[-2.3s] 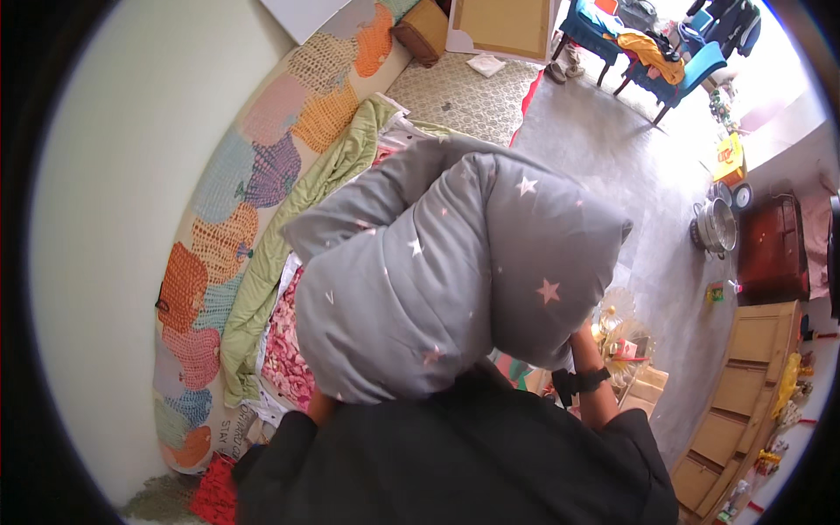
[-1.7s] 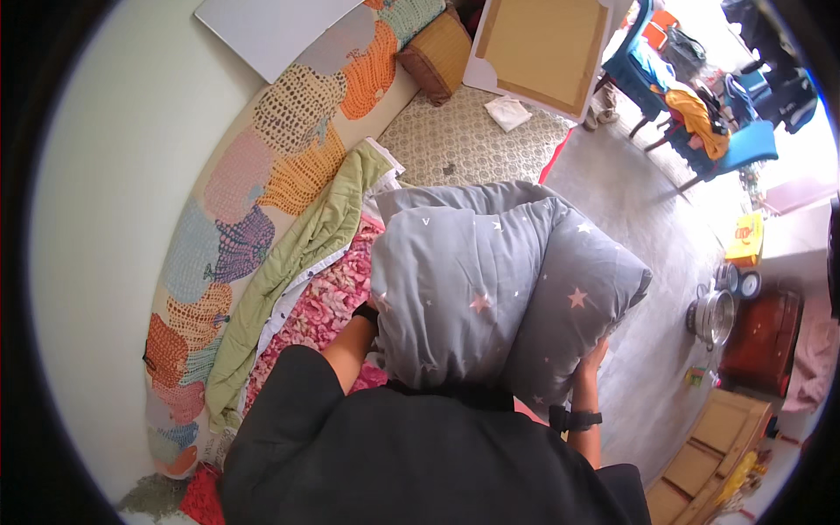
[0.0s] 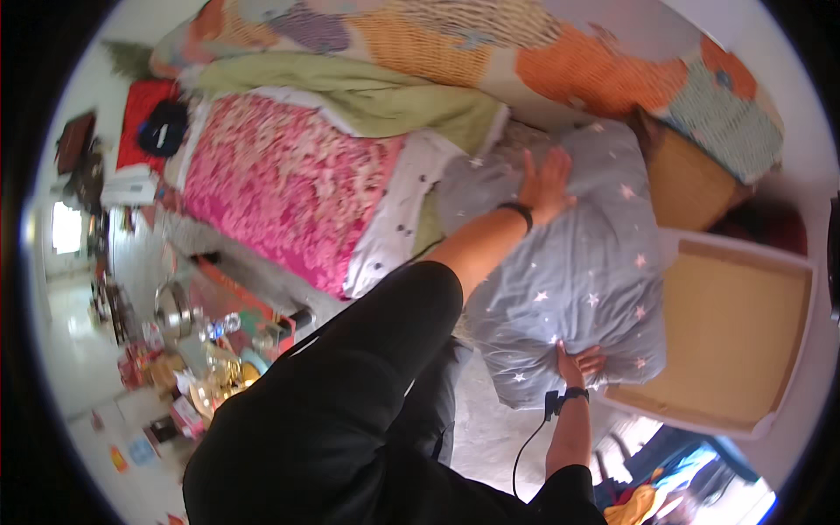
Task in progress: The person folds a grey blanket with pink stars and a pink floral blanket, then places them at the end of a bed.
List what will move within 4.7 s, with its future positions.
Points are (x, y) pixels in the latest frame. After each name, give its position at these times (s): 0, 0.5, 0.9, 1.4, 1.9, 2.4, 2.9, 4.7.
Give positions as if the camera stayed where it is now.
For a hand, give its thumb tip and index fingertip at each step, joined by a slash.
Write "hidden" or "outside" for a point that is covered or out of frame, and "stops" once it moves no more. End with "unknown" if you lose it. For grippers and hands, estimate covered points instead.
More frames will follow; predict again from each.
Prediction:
grey blanket with pink stars: (571, 262) (509, 193) stops
pink floral blanket: (289, 184) (289, 184) (289, 184) (289, 184) (261, 209) (197, 207) (176, 222) (199, 263)
left hand: (569, 191)/(563, 155) (325, 363)/(322, 364) (308, 362)/(312, 366) (326, 325)/(329, 327) (334, 324)/(337, 327) (272, 259)/(246, 263) (187, 280)/(181, 279) (203, 388)/(197, 370)
right hand: (560, 339)/(601, 343) (499, 322)/(505, 324) (381, 289)/(393, 288) (371, 297)/(380, 299) (339, 258)/(358, 252) (265, 223)/(265, 227) (256, 199)/(262, 206) (382, 69)/(378, 67)

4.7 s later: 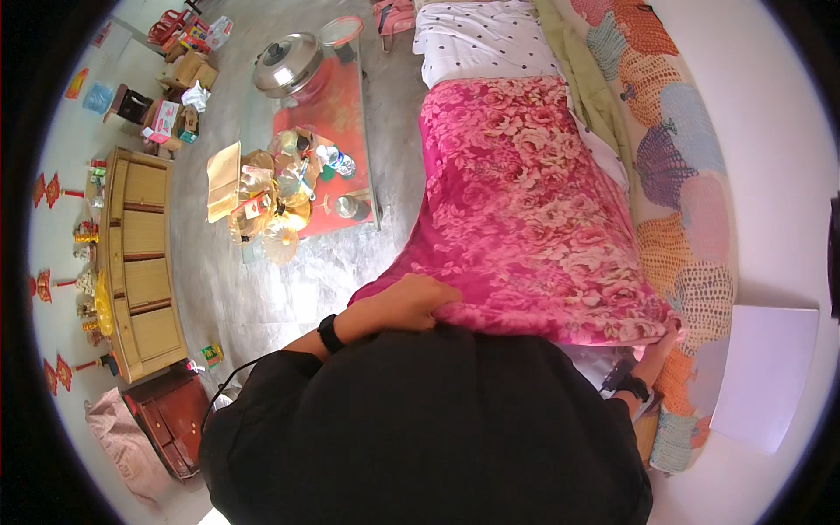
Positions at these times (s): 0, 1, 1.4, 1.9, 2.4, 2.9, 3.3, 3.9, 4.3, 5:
pink floral blanket: (518, 217) (480, 56) (475, 69) (474, 127) (480, 105) (496, 89) (485, 95) (482, 115) (491, 98) (568, 82)
left hand: (431, 317)/(451, 304) (442, 135)/(431, 127) (447, 189)/(435, 199) (424, 190)/(426, 197) (419, 211)/(415, 202) (419, 206)/(416, 214) (394, 232)/(395, 224) (413, 222)/(410, 228) (411, 208)/(420, 210) (432, 107)/(464, 125)
right hand: (670, 324)/(669, 316) (538, 130)/(542, 132) (514, 209)/(520, 226) (608, 159)/(612, 164) (630, 181)/(640, 177) (626, 215)/(634, 208) (644, 211)/(647, 208) (640, 224)/(652, 217) (550, 204)/(556, 180) (523, 165)/(542, 155)

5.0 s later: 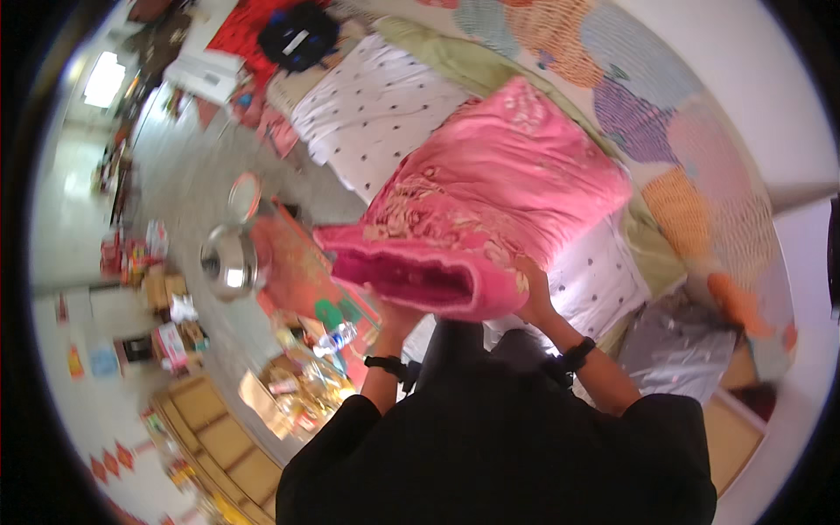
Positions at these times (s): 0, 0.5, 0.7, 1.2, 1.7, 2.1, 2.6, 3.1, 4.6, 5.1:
pink floral blanket: (486, 203) (489, 250) (473, 339) (484, 495) (494, 452) (511, 288) (514, 248) (515, 243) (693, 433) (675, 407)
left hand: (372, 283)/(414, 267) (380, 268)/(386, 260) (362, 299)/(362, 282) (363, 426)/(361, 420) (383, 396)/(382, 399) (461, 243)/(453, 230) (430, 249)/(429, 249) (425, 247)/(425, 249) (685, 368)/(693, 347) (618, 386)/(621, 374)
right hand: (499, 292)/(510, 266) (508, 362)/(520, 343) (544, 383)/(560, 366) (543, 476)/(553, 465) (566, 446)/(578, 426) (606, 300)/(622, 279) (574, 305)/(581, 304) (572, 311)/(565, 314) (632, 452)/(649, 456) (632, 450)/(645, 453)

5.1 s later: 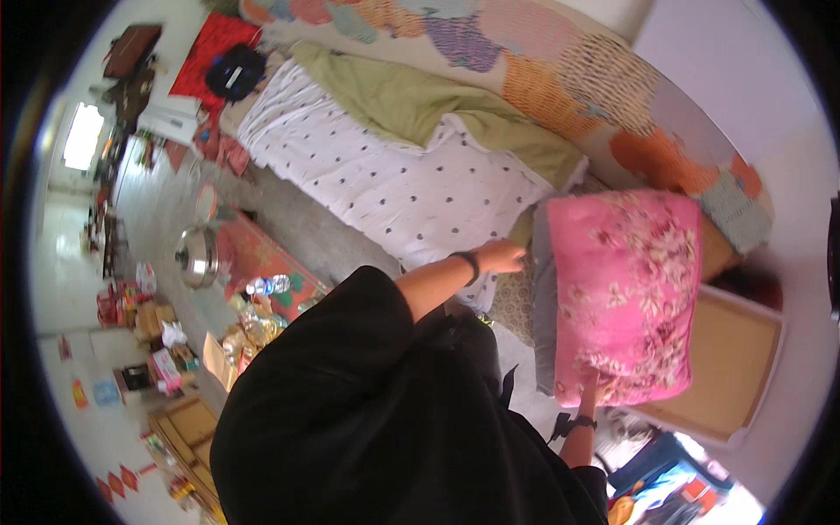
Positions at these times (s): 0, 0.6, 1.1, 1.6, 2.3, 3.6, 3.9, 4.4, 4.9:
pink floral blanket: (623, 295) (584, 241) stops
green and white heart-print quilt: (407, 164) (407, 164) (407, 164) (448, 196) (423, 193) (365, 152) (353, 136) (340, 124) (340, 129)
left hand: (514, 266)/(517, 254) (343, 320)/(339, 322) (397, 252)/(393, 253) (503, 274)/(492, 261) (506, 270)/(503, 266) (358, 234)/(350, 228) (450, 207)/(459, 198) (419, 165)/(425, 152) (408, 154)/(407, 149)
right hand: (594, 367)/(616, 370) (550, 314)/(564, 306) (483, 292)/(487, 292) (529, 200)/(536, 198) (496, 199)/(484, 199) (544, 194)/(528, 168) (516, 150)/(518, 126) (426, 143)/(441, 117) (415, 156)/(426, 116)

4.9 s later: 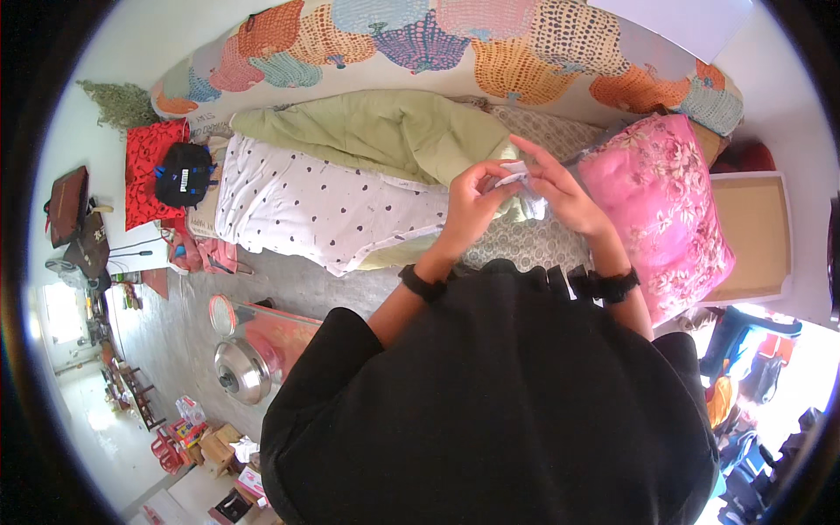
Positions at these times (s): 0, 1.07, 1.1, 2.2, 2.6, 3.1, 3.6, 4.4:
green and white heart-print quilt: (367, 177) (394, 168) (385, 174) (478, 168) (464, 166) (382, 204) (324, 192) (404, 156)
left hand: (515, 181)/(509, 176) (440, 219)/(423, 208) (431, 220)/(413, 208) (593, 322)/(597, 306) (656, 259)/(654, 250) (624, 243)/(611, 236) (587, 266)/(583, 259) (281, 295)/(284, 302)
right hand: (530, 181)/(518, 139) (512, 245)/(514, 214) (509, 251)/(507, 218) (671, 10)/(659, 1) (661, 19)/(653, 19) (605, 87)/(599, 88) (598, 240)/(597, 221) (505, 202)/(507, 198)

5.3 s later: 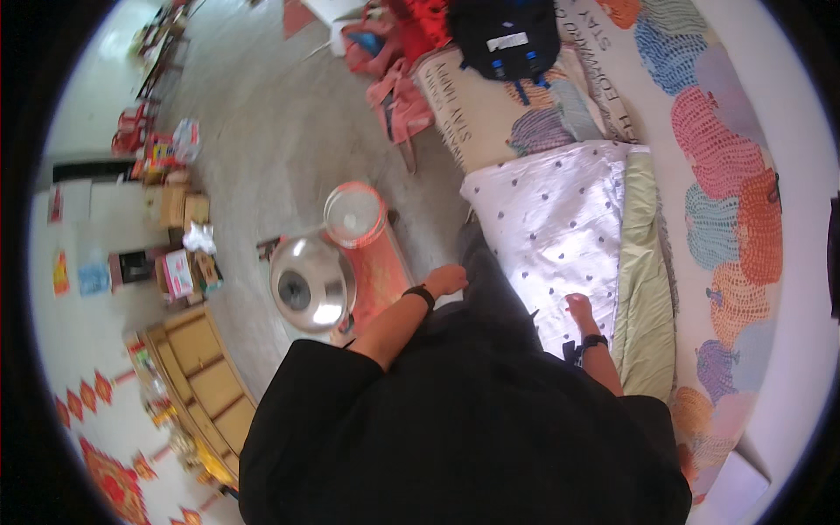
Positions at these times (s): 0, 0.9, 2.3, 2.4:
green and white heart-print quilt: (577, 249) (577, 249) (554, 214) (554, 213)
left hand: (457, 286)/(451, 284) (547, 162)/(584, 156) (634, 101)/(655, 104) (635, 103)/(654, 106)
right hand: (556, 296)/(555, 297) (588, 171)/(595, 174) (462, 172)/(466, 174) (464, 169)/(468, 172)

